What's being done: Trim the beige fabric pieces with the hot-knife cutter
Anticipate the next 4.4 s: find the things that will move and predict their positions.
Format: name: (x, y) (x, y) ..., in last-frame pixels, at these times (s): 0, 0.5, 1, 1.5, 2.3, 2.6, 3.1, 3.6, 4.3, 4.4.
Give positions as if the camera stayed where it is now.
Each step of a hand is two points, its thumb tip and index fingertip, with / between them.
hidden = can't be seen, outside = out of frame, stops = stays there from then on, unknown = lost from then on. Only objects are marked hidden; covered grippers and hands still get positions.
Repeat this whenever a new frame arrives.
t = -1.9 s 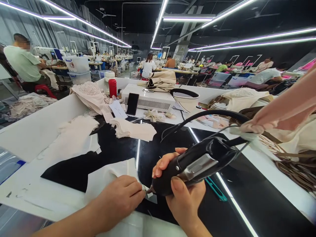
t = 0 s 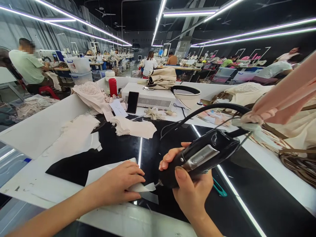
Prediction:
black hot-knife cutter: (197, 159) (198, 158) (203, 160) (206, 159) (203, 155) (198, 152) (197, 151) (201, 151) (199, 151) (196, 152)
beige fabric piece: (114, 176) (113, 175) (116, 176) (120, 181) (112, 175) stops
left hand: (138, 198)/(146, 185) (134, 185)/(137, 182) (142, 186)/(154, 181) (141, 175)/(148, 176) (149, 186)/(153, 185) (153, 196)/(156, 185) (152, 194)/(153, 184) stops
right hand: (176, 162)/(183, 146) (177, 162)/(184, 147) (180, 163)/(187, 148) (182, 162)/(190, 147) (179, 157)/(188, 144) (177, 154)/(186, 142) (175, 154)/(183, 142) (179, 153)/(187, 141) (177, 154)/(186, 142) (175, 153)/(184, 142)

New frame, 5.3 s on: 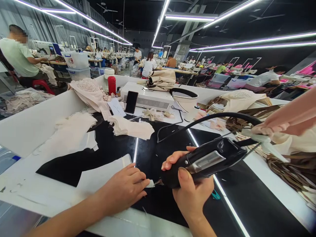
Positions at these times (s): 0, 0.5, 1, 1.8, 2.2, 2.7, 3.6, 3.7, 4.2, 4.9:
black hot-knife cutter: (202, 162) (203, 160) (200, 161) (206, 164) (187, 156) (185, 157) (193, 158) (194, 158) (194, 159) (189, 163)
left hand: (146, 192)/(151, 184) (146, 194)/(150, 187) (145, 194)/(149, 187) (136, 192)/(141, 186) (135, 192)/(141, 186) (136, 192)/(140, 187) (135, 190)/(141, 185) (138, 193)/(144, 188) stops
right hand: (178, 162)/(187, 150) (179, 162)/(188, 149) (177, 161)/(186, 150) (180, 162)/(190, 150) (167, 157)/(177, 144) (165, 158)/(175, 145) (171, 157)/(182, 147) (171, 157)/(183, 147) (171, 159)/(182, 147) (169, 165)/(177, 151)

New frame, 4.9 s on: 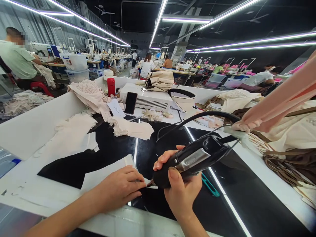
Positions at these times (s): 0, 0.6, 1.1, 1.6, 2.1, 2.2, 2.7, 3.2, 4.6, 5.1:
black hot-knife cutter: (189, 161) (200, 162) (197, 155) (185, 147) (179, 147) (178, 146) (173, 145) (175, 146) (177, 156) (188, 154)
beige fabric piece: (112, 175) (112, 175) (123, 175) (130, 185) (125, 186) (125, 186) (125, 187) (124, 187) (128, 188) (120, 185)
left hand: (142, 193)/(148, 188) (141, 193)/(147, 187) (131, 180)/(137, 178) (132, 181)/(131, 187) (139, 190)/(146, 173) (139, 190)/(145, 174) (137, 186)/(142, 175) (136, 187)/(141, 175) (140, 190)/(148, 168) (124, 179)/(131, 182)
right hand: (169, 163)/(177, 150) (178, 163)/(187, 150) (176, 155)/(186, 145) (170, 147)/(178, 139) (165, 149)/(171, 140) (164, 148)/(170, 141) (158, 148)/(162, 144) (160, 148)/(165, 144) (161, 158)/(167, 146) (168, 157)/(174, 142)

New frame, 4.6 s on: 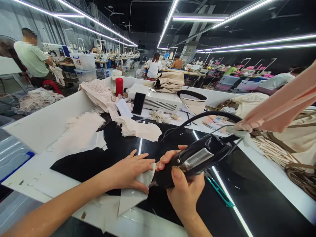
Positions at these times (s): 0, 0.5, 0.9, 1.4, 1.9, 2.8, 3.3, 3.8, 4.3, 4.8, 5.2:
black hot-knife cutter: (192, 161) (205, 161) (199, 160) (198, 160) (198, 160) (170, 136) (175, 142) (186, 146) (180, 147) (183, 149) (184, 152)
beige fabric piece: (134, 190) (127, 186) (132, 185) (130, 189) (130, 189) (131, 187) (132, 187) (130, 188) stops
left hand: (147, 192)/(155, 171) (130, 180)/(137, 184) (135, 167)/(142, 169) (133, 169)/(140, 170) (132, 171)/(139, 172) (133, 171)/(139, 171) (133, 172)/(138, 173) (135, 172)/(140, 173) (136, 178)/(140, 180) stops
right hand: (174, 163)/(180, 150) (183, 162)/(189, 147) (176, 161)/(183, 147) unknown

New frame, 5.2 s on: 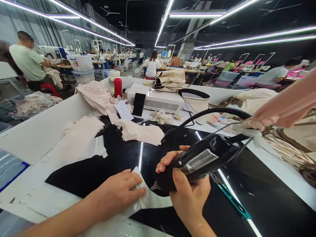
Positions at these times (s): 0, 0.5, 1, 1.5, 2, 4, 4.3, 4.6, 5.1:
black hot-knife cutter: (195, 163) (235, 185) (221, 179) (208, 172) (196, 168) (235, 136) stops
beige fabric piece: (132, 201) (127, 195) (128, 194) (126, 194) (127, 194) (138, 163) (145, 143) (145, 129) (145, 130)
left hand: (138, 190)/(144, 191) (153, 200)/(157, 201) (149, 203)/(154, 202) (145, 198)/(154, 201) (148, 199)/(153, 201) (140, 142)/(144, 148) (141, 124)/(136, 133) (138, 115)/(133, 123) (134, 123)/(130, 128)
right hand: (175, 164)/(183, 151) (202, 184)/(209, 166) (192, 179)/(199, 161) (182, 175)/(190, 157) (174, 168)/(182, 154) (139, 150)/(135, 147) (148, 141)/(148, 141) (158, 125)/(158, 124) (156, 123)/(157, 121)

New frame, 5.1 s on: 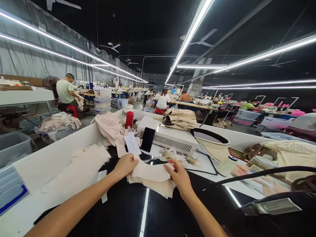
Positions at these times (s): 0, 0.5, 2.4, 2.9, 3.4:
beige fabric piece: (151, 172) (152, 176) (147, 178) stops
beige fabric piece: (80, 187) (80, 187) (82, 190) outside outside
left hand: (140, 160)/(135, 164) (146, 164)/(147, 160) (103, 172)/(103, 174) (129, 219)/(126, 218) (133, 221)/(125, 227)
right hand: (164, 163)/(166, 161) (158, 170)/(155, 163) unknown

